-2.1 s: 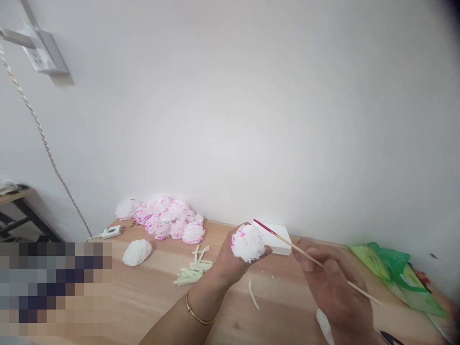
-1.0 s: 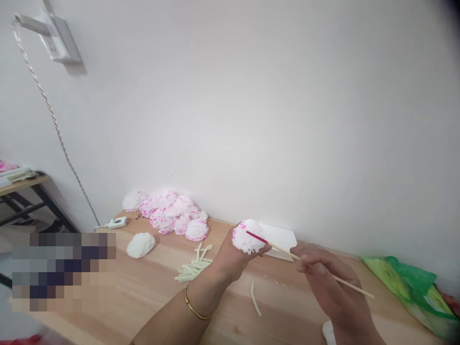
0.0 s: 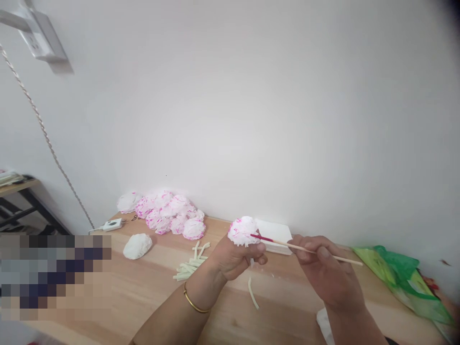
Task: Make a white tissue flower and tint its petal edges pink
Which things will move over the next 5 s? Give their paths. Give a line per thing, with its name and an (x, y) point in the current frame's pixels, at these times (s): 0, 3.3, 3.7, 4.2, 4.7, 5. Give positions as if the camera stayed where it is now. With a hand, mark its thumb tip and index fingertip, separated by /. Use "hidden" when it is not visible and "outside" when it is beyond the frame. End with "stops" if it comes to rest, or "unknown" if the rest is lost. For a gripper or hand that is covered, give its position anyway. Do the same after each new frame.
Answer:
white tissue flower with pink edges: (243, 231) (237, 225) (240, 226) (246, 230) (251, 237) (252, 237)
wooden stick with pink tip: (306, 250) (313, 253) (313, 256) (310, 259) (305, 260) (318, 257)
left hand: (268, 250)/(258, 238) (257, 241)/(246, 240) (262, 244)/(249, 240) (269, 252)/(257, 240) (272, 254)/(260, 251) (267, 246)/(259, 246)
right hand: (317, 248)/(305, 248) (331, 260)/(309, 255) (332, 260)/(310, 258) (329, 260)/(308, 262) (324, 263)/(304, 265) (333, 261)/(310, 259)

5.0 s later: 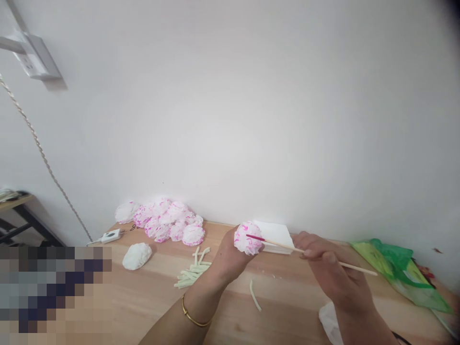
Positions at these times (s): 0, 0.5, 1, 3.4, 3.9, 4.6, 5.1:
white tissue flower with pink edges: (249, 239) (248, 240) (244, 237) (246, 234) (249, 238) (251, 240) (260, 242)
wooden stick with pink tip: (311, 254) (310, 248) (303, 249) hidden hidden (329, 256) (307, 253)
left hand: (264, 247)/(256, 247) (265, 248)/(257, 248) (267, 251)/(257, 243) (270, 252)/(255, 247) (261, 245)/(256, 245) (244, 242)/(254, 235) (253, 248)/(254, 218)

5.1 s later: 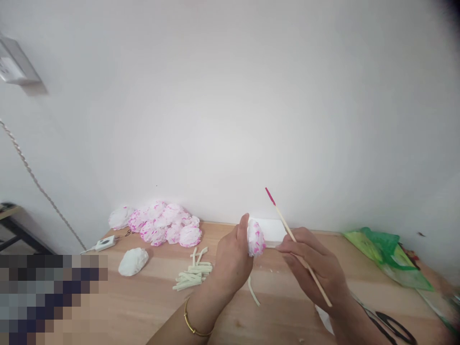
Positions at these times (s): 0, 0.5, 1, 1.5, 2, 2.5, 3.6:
white tissue flower with pink edges: (255, 239) (263, 238) (266, 241) (248, 229) (242, 224) stops
wooden stick with pink tip: (298, 246) (282, 240) (284, 237) (283, 255) (282, 258) (293, 260) (304, 262)
left hand: (248, 245)/(248, 216) (251, 247)/(254, 222) (253, 249)/(258, 224) (245, 234)/(251, 231) (240, 230)/(244, 231) (239, 231)/(242, 233) (238, 231)/(244, 229)
right hand: (286, 253)/(278, 251) (267, 249)/(266, 249) (273, 242)/(273, 248) (277, 256)/(269, 254) (274, 251)/(265, 254) (287, 258)/(275, 258) (295, 258)/(285, 259)

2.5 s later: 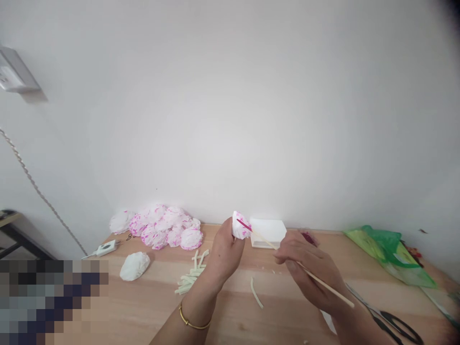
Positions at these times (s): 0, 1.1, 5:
white tissue flower with pink edges: (241, 225) (242, 227) (242, 241)
wooden stick with pink tip: (295, 262) (306, 263) hidden
left hand: (240, 233)/(243, 235) (239, 233)/(245, 231) (264, 260)/(249, 245)
right hand: (289, 259)/(276, 259) (297, 260)/(287, 261) unknown

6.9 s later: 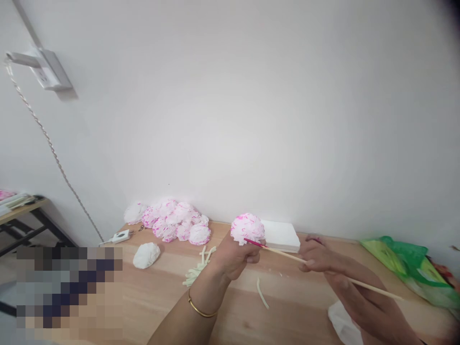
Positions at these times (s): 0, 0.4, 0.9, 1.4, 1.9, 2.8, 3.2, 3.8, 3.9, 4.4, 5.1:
white tissue flower with pink edges: (247, 230) (246, 229) (246, 231) (246, 231) (252, 231) (253, 228) (251, 228) (264, 222) (266, 219) (266, 221) (270, 229)
wooden stick with pink tip: (323, 269) (329, 263) (332, 258) (327, 260) (374, 230) (353, 260) stops
left hand: (268, 249)/(250, 240) (268, 247)/(253, 240) (267, 251)/(255, 242) (266, 250)/(253, 243) (273, 245)/(255, 239) (272, 242)/(262, 236) (264, 234)/(266, 223) (268, 235)/(280, 228) (276, 239)/(281, 232) (268, 232)/(270, 232) (272, 236)/(267, 225)
right hand: (328, 277)/(306, 264) (339, 271)/(317, 262) (335, 266)/(314, 252) (333, 270)/(311, 256) (370, 225)/(361, 229) (348, 267)/(356, 244) (284, 257)/(277, 252) (270, 234)/(270, 242) (274, 232)/(273, 238) (273, 237)/(279, 251) (276, 242)/(271, 241)

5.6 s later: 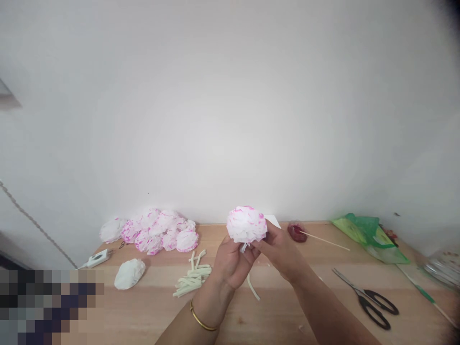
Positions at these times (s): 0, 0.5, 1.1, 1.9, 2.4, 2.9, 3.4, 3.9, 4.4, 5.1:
white tissue flower with pink edges: (247, 224) (253, 231) (260, 225) (258, 228) (237, 215) (241, 218) (238, 217) (251, 223) (239, 215) (249, 235)
left hand: (249, 230)/(249, 217) (251, 230)/(255, 233) (257, 235)/(260, 241) (249, 237)/(254, 245) (243, 228)/(243, 229) (250, 231)/(249, 229) (246, 230)/(245, 230) (255, 235)/(251, 226) (244, 227)/(245, 228) (254, 242)/(255, 237)
right hand: (253, 239)/(247, 227) (248, 244)/(248, 234) (255, 233)/(256, 233) (247, 239)/(248, 221) (244, 246)/(247, 237) (256, 232)/(257, 236) (252, 237)/(250, 235) (255, 233)/(255, 242) (253, 236)/(246, 231) (255, 237)/(250, 243)

